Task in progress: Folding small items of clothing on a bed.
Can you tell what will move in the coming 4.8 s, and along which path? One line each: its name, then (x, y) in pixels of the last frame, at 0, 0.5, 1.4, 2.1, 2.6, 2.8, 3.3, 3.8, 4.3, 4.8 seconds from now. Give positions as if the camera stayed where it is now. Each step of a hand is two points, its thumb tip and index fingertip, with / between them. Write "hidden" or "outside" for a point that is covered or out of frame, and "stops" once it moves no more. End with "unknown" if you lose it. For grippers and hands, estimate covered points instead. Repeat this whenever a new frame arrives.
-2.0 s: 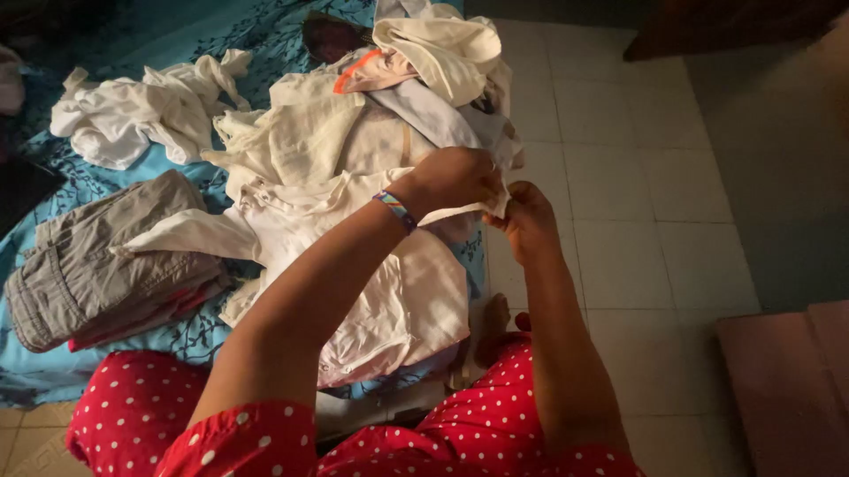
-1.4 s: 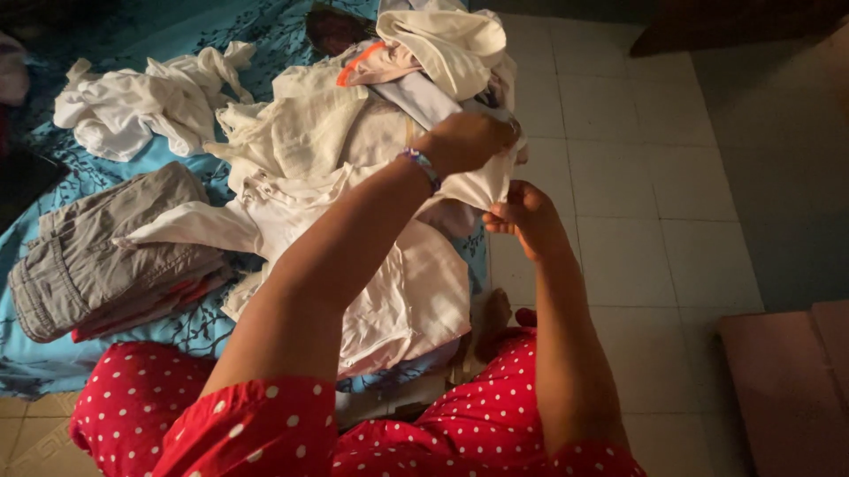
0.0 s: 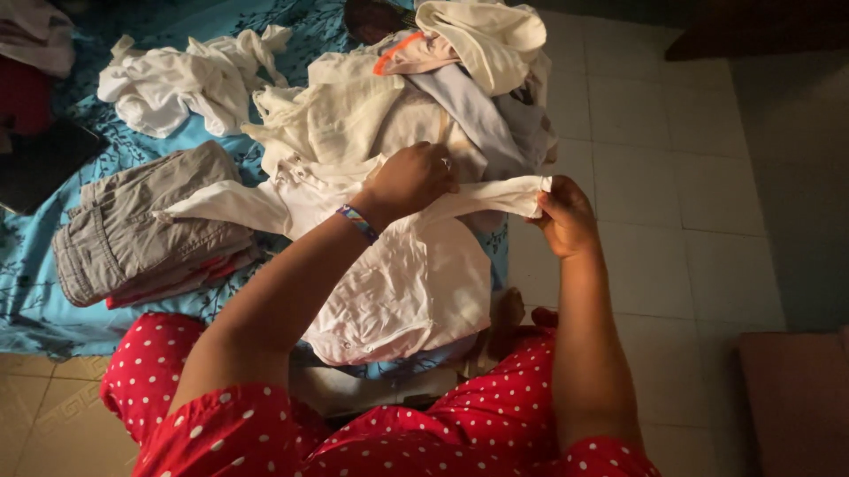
left hand: (453, 189)/(448, 184) (457, 156)/(450, 152) (461, 137)/(467, 126) (457, 144)/(461, 133) (460, 139)/(462, 130) (461, 136)/(462, 129) (460, 136)/(461, 126) (494, 157)/(485, 149) (514, 158)/(504, 147) (541, 167)/(544, 143)
right hand: (541, 194)/(546, 186) (547, 190)/(548, 180) (509, 192)/(526, 166) (449, 231)/(446, 224) (519, 206)/(524, 195) (534, 191)/(531, 194) (516, 196)/(518, 186) (504, 202)/(511, 191) (519, 193)/(519, 189) (529, 195)/(530, 189)

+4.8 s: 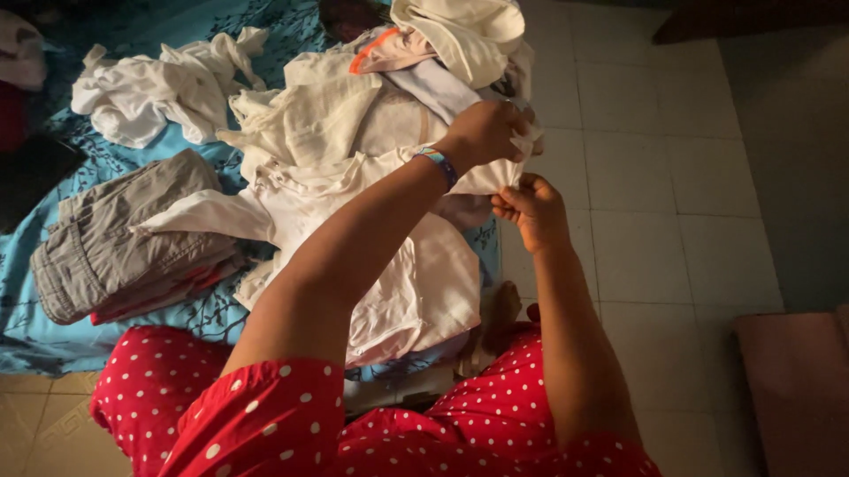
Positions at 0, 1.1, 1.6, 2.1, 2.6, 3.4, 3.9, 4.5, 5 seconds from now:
white long-sleeved baby bodysuit: (350, 248) (347, 236) (338, 245) (334, 243) (333, 245) (345, 246) stops
left hand: (518, 159)/(521, 134) (452, 234)/(462, 234) (444, 202)/(446, 214) (449, 204)/(454, 214) (424, 251)/(412, 217) (441, 218)/(419, 159) stops
right hand: (507, 187)/(510, 182) (505, 168)/(511, 166) (429, 148)/(444, 135) (421, 135)/(445, 130) (434, 207)/(453, 163) (429, 188)/(433, 146) (424, 153)/(428, 152) (442, 117)/(449, 116) (468, 180)/(485, 135)

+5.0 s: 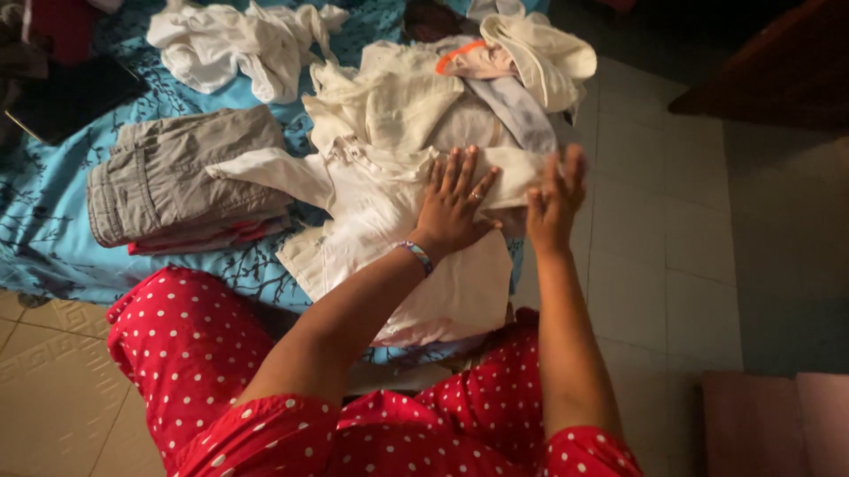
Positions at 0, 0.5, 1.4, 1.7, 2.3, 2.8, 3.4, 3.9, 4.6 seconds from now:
left hand: (498, 226)/(495, 165) (497, 227)/(495, 167) (496, 227)/(498, 166) (497, 226)/(496, 165) (497, 225)/(496, 166) (495, 216)/(493, 168) (408, 295)/(408, 245) (325, 210)/(330, 219) (346, 208)/(326, 198)
right hand: (533, 191)/(554, 154) (561, 187)/(573, 174) (566, 174)/(578, 165) (552, 199)/(574, 174) (500, 199)/(509, 162) (483, 219)/(492, 171) (407, 291)/(409, 239) (451, 269)/(470, 248) (451, 300)/(454, 286)

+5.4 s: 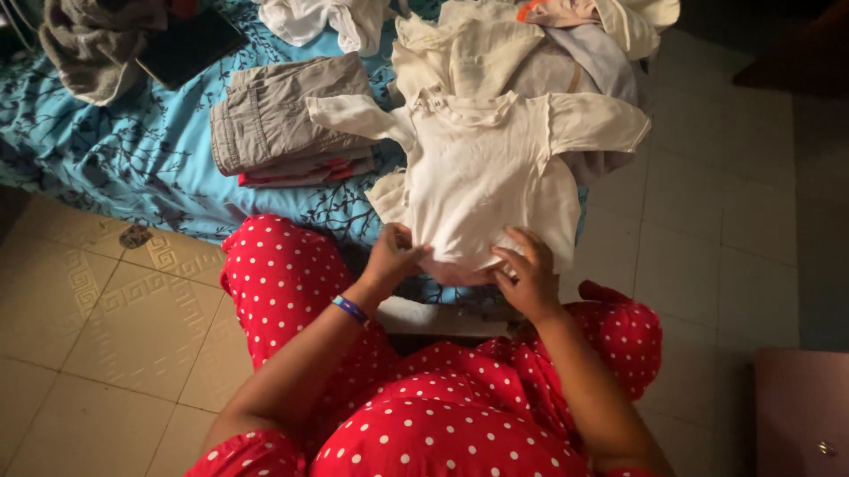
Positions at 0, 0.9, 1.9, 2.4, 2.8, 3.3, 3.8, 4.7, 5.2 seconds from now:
white long-sleeved baby bodysuit: (472, 179) (478, 191) (478, 190) (473, 189) (471, 189) (475, 192) (478, 189) (472, 189) (478, 196)
left hand: (426, 246)/(403, 228) (397, 191)/(391, 187) (429, 257)/(405, 253) (400, 187)/(390, 180) (393, 136)/(390, 161) (352, 110)/(363, 99) (306, 107)/(328, 93) (308, 113)/(326, 97) (352, 135)/(370, 126)
right hand: (496, 270)/(496, 246) (535, 245)/(540, 234) (520, 274)/(537, 249) (527, 253)/(546, 237) (465, 266)/(478, 227) (466, 267)/(480, 226) (469, 267)/(483, 229) (438, 257)/(442, 234) (498, 298)/(497, 299)

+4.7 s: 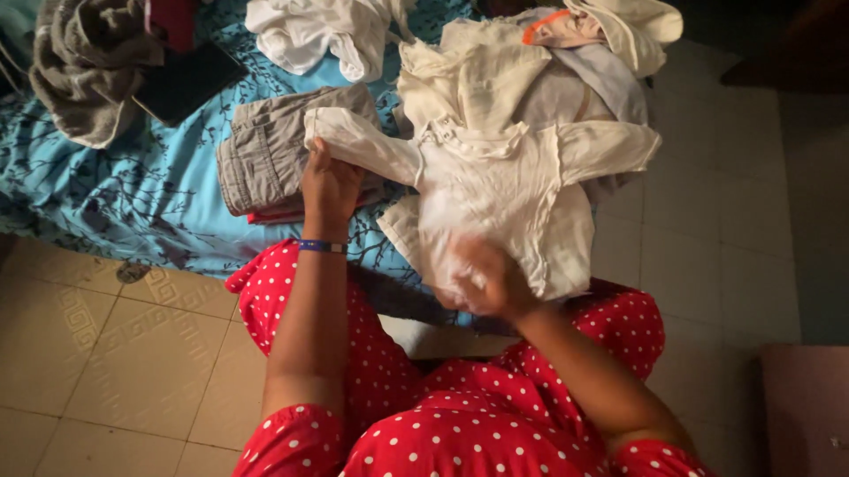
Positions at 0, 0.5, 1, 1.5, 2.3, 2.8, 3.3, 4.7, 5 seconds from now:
white long-sleeved baby bodysuit: (487, 208) (491, 212) (481, 210) (479, 213) (487, 217) (490, 219) stops
left hand: (317, 138)/(334, 121) (363, 159)/(379, 148) (429, 271)/(423, 272) (428, 283)/(411, 259) (414, 244)/(414, 239) (346, 195)/(349, 192) (505, 194)/(480, 153) (446, 151)/(443, 122) (439, 146)/(437, 147)
right hand: (457, 278)/(460, 255) (517, 314)/(516, 315) (528, 283)/(549, 258) (531, 294)/(535, 282) (530, 301)/(535, 287) (532, 298)/(538, 288) (533, 299)/(538, 290) (538, 194)/(545, 201) (545, 191)/(549, 193)

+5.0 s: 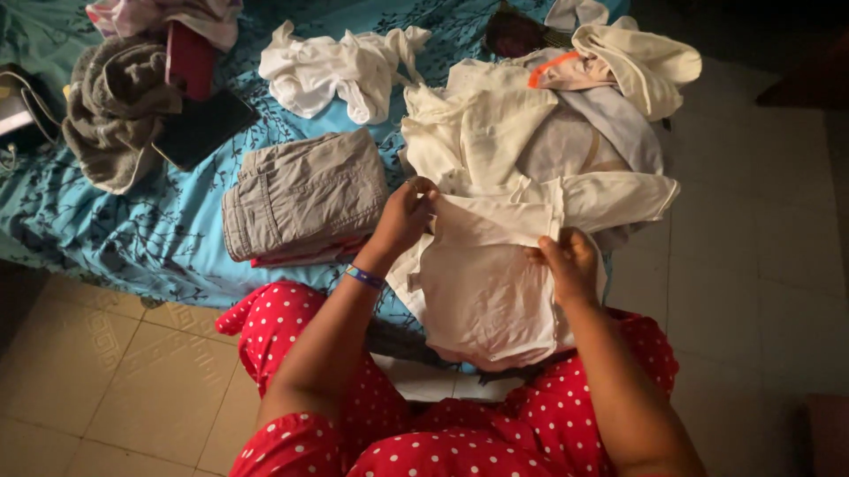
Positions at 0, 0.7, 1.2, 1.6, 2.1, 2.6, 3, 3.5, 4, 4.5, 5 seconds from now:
white long-sleeved baby bodysuit: (491, 273) (485, 271) (484, 270) (481, 265) (479, 272) (482, 269) (476, 261) (479, 270) (479, 274) (477, 278) (477, 264)
left hand: (436, 195)/(435, 196) (430, 198)/(422, 159) (449, 220)/(441, 189) (480, 265)/(479, 227) (480, 257)/(462, 207) (483, 268)/(481, 222) (476, 301)/(484, 263) (474, 312)/(472, 266) (447, 328)/(440, 289) (452, 307)/(438, 272) (416, 255)/(412, 255)
right hand: (544, 239)/(548, 242) (518, 237)/(531, 219) (523, 232)/(522, 220) (470, 251)/(475, 209) (478, 248)/(491, 207) (480, 254)/(484, 216) (466, 300)/(477, 249) (496, 307)/(524, 261) (525, 323)/(558, 286) (543, 294)/(567, 273) (537, 267)/(545, 265)

